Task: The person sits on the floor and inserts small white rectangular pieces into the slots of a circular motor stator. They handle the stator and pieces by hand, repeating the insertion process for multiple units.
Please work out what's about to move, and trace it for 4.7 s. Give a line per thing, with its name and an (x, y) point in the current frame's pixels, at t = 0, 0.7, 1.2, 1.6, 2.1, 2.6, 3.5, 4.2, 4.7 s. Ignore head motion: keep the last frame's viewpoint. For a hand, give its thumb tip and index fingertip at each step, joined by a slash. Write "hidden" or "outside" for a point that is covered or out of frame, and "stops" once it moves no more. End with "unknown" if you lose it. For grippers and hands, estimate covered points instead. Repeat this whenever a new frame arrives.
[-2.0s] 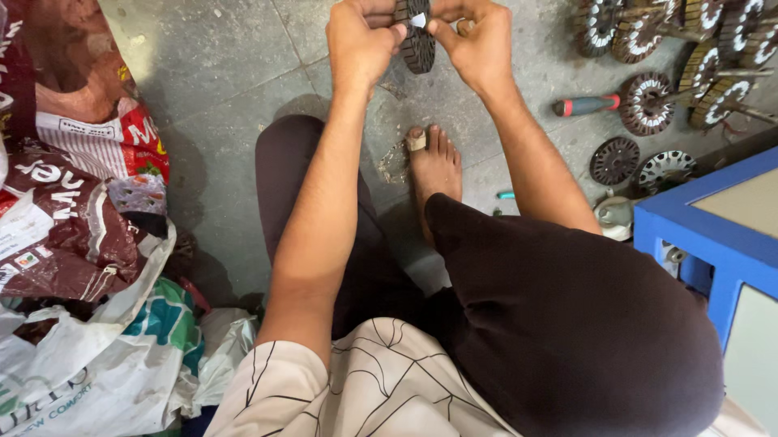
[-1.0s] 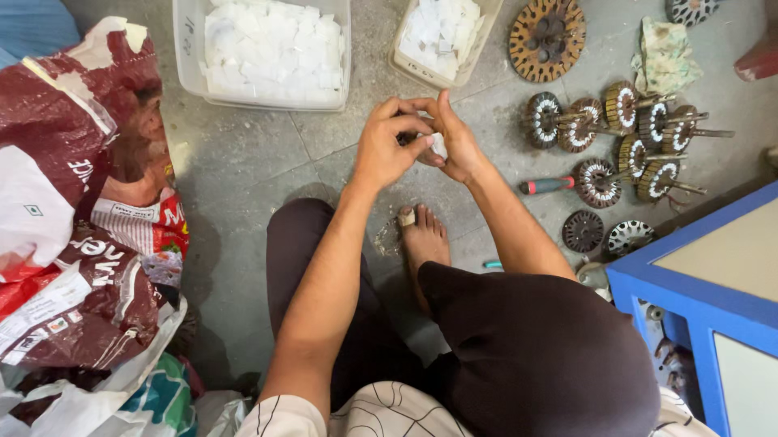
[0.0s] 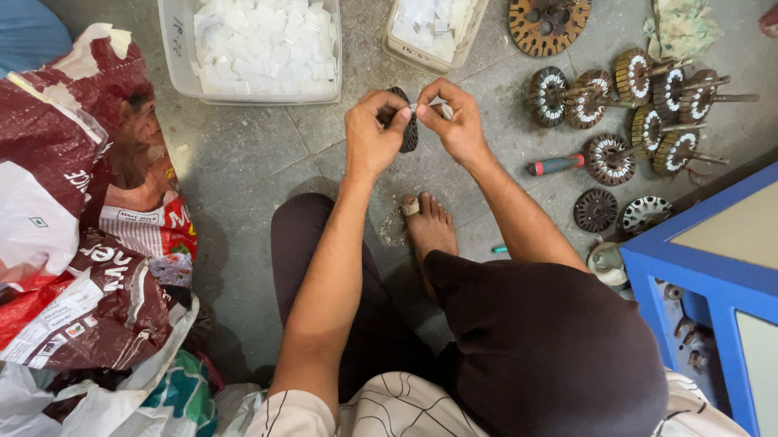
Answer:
dark slotted motor stator with shaft: (404, 120) (399, 121) (399, 126) (400, 127) (400, 130) (391, 132) (403, 144) (398, 152) (402, 141)
bunch of small white insulation pieces: (444, 110) (428, 116) (417, 120) hidden hidden hidden hidden hidden hidden
small white insulation piece: (413, 108) (402, 104) (398, 117) (398, 123) hidden hidden hidden hidden hidden
small white insulation piece: hidden hidden hidden hidden hidden (392, 103) (404, 110) (427, 121) (441, 128)
left hand: (406, 112)/(403, 110) (383, 112)/(380, 99) (385, 121)/(384, 108) (387, 126)/(383, 111) (413, 126)/(410, 115) (391, 96)/(385, 80) (404, 107)/(396, 110) (393, 139)/(391, 117) (400, 116)/(388, 117)
right hand: (416, 109)/(422, 106) (407, 108)/(406, 96) (403, 118)/(403, 110) (404, 124)/(406, 120) (423, 87)/(393, 101) (408, 128)/(411, 107) (413, 110)/(412, 108) (419, 121)/(422, 117) (452, 130)/(460, 118)

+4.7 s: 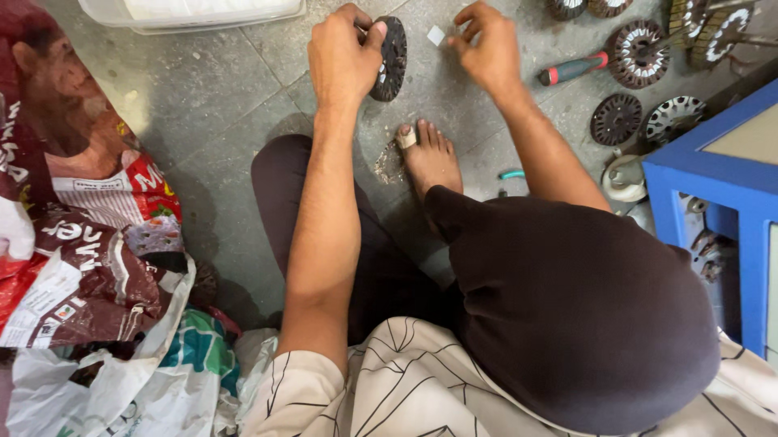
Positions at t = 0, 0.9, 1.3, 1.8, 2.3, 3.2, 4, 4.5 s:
small white insulation piece: (435, 35) (421, 33) (421, 28) (409, 37) (412, 26) (381, 48) (382, 50) hidden
left hand: (383, 25)/(368, 29) (414, 30)/(407, 27) (418, 26)/(411, 21) (403, 33)/(398, 36) (377, 48)/outside (370, 39)/(367, 39) (371, 44)/(354, 18) (417, 52)/(414, 46)
right hand: (448, 37)/(457, 20) (421, 38)/(432, 28) (432, 25)/(431, 13) (410, 30)/(420, 34) (419, 29)/(415, 15) (392, 49)/(387, 43) (383, 38)/(382, 33) outside/(390, 21)

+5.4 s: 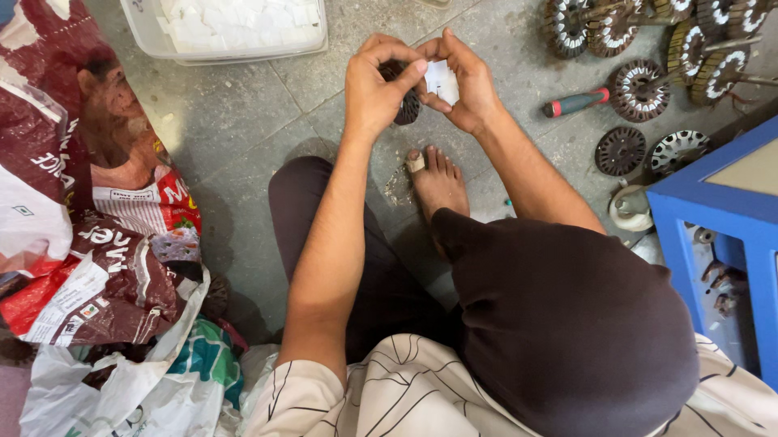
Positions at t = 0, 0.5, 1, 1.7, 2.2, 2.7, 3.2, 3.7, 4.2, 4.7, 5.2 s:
bunch of small white insulation pieces: (441, 83) (446, 82) (463, 61) hidden hidden hidden hidden hidden hidden hidden hidden
small white insulation piece: hidden (425, 60) (420, 49) (417, 62) (407, 66) (397, 73) (398, 74) hidden hidden hidden hidden
left hand: (424, 65)/(419, 59) (417, 55)/(414, 50) (412, 59)/(407, 56) (412, 60)/(405, 59) (390, 54)/(379, 68) (389, 61)/(384, 72) (389, 61)/(381, 64) (397, 63)/(382, 37) (410, 57)/(409, 50) stops
right hand: (452, 27)/(415, 57) (450, 30)/(417, 53) (429, 51)/(435, 46) (422, 55)/(430, 51) (414, 73)/(411, 61) (408, 79)/(401, 72) (408, 74)/(411, 67) (418, 38)/(404, 34) (440, 37)/(420, 41) (424, 57)/(430, 50) (422, 54)/(428, 52)

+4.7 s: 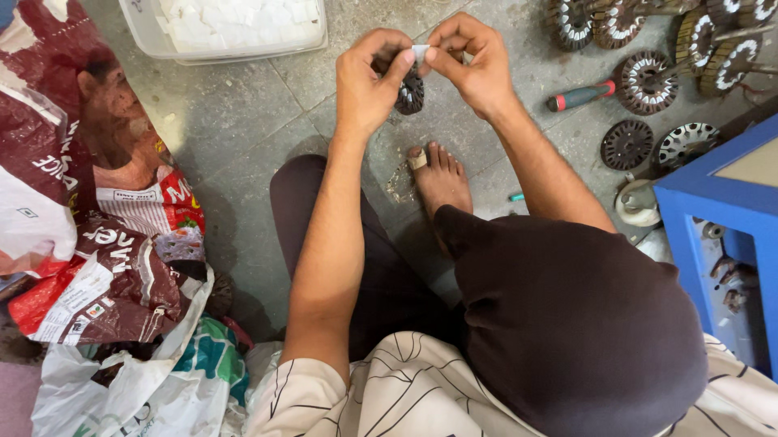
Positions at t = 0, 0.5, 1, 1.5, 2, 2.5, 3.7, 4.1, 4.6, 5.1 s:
bunch of small white insulation pieces: hidden hidden (442, 57) hidden hidden hidden (455, 73) (456, 49) (457, 50) (446, 58)
small white insulation piece: (419, 52) (417, 53) (406, 56) (401, 54) (401, 76) (400, 81) hidden hidden hidden hidden
left hand: (409, 54)/(408, 47) (410, 50)/(407, 49) (403, 54)/(397, 56) (373, 61)/(366, 40) (378, 77)/(379, 64) (380, 79)/(381, 62) (412, 51)/(418, 32) (407, 42)/(412, 39) (412, 46)/(409, 45) (404, 58)/(400, 55)
right hand: (425, 53)/(430, 45) (422, 49)/(428, 47) (411, 54)/(412, 47) (408, 58)/(405, 48) (408, 76)/(404, 67) (408, 81)/(408, 78) (444, 29)/(427, 29) (420, 45)/(425, 37) (426, 46)/(435, 43) (415, 56)/(412, 45)

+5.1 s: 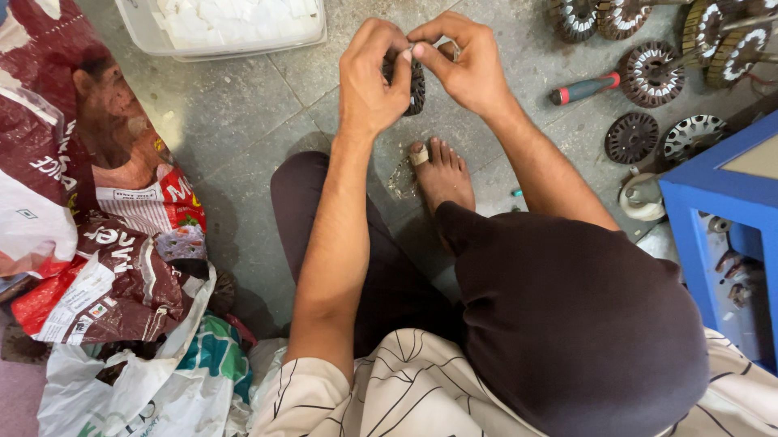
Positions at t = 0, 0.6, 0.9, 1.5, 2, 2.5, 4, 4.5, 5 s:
dark slotted motor stator with shaft: (411, 80) (404, 68) (402, 65) (408, 67) (410, 70) (411, 64) (407, 62) (400, 49) (401, 52)
bunch of small white insulation pieces: (447, 51) hidden hidden hidden hidden (444, 69) hidden hidden hidden
small white insulation piece: (411, 49) (404, 60) (403, 62) (403, 66) hidden hidden hidden hidden hidden
left hand: (405, 52)/(401, 49) (390, 45)/(386, 55) (393, 51)/(385, 51) (395, 56)/(387, 54) (394, 59)/(376, 36) (434, 62)/(428, 52) (414, 35)/(407, 29) (416, 44)/(412, 47) (388, 40)/(381, 19)
right hand: (416, 50)/(413, 38) (411, 60)/(410, 53) (413, 64)/(408, 57) (410, 68)/(410, 57) (411, 77)/(406, 37) (422, 107)/(399, 24) (432, 34)/(436, 27) (425, 41)/(432, 39) (426, 34)/(426, 19)

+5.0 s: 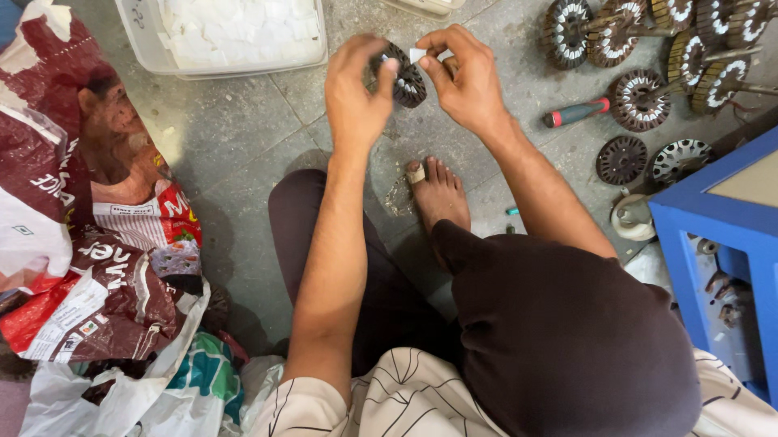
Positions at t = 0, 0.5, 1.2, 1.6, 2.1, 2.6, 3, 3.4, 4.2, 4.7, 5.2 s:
dark slotted motor stator with shaft: (400, 75) (407, 97) (406, 100) (408, 101) (407, 100) (414, 101) (414, 105) (414, 102) (410, 96) stops
small white insulation piece: (417, 55) (406, 86) (408, 93) (409, 96) (404, 101) hidden hidden hidden hidden hidden hidden
small white insulation piece: hidden hidden hidden hidden hidden (440, 89) (433, 72) (433, 74) (415, 74) (406, 84) (410, 89)
left hand: (388, 64)/(381, 44) (392, 95)/(383, 85) (393, 101)/(389, 80) (395, 101)/(390, 81) (394, 101)/(390, 81) (437, 86)/(432, 79) (427, 72)/(424, 67) (429, 75)/(426, 74) (397, 64)/(379, 56) (393, 81)/(393, 84) (392, 79)/(388, 76)
right hand: (425, 59)/(424, 46) (414, 87)/(415, 80) (415, 104)/(413, 93) (415, 108)/(414, 81) (413, 99)/(414, 92) (471, 46)/(427, 52) (442, 74)/(445, 71) (437, 70)/(442, 74) (422, 79)/(421, 66) (417, 85)/(414, 78) (420, 91)/(421, 83)

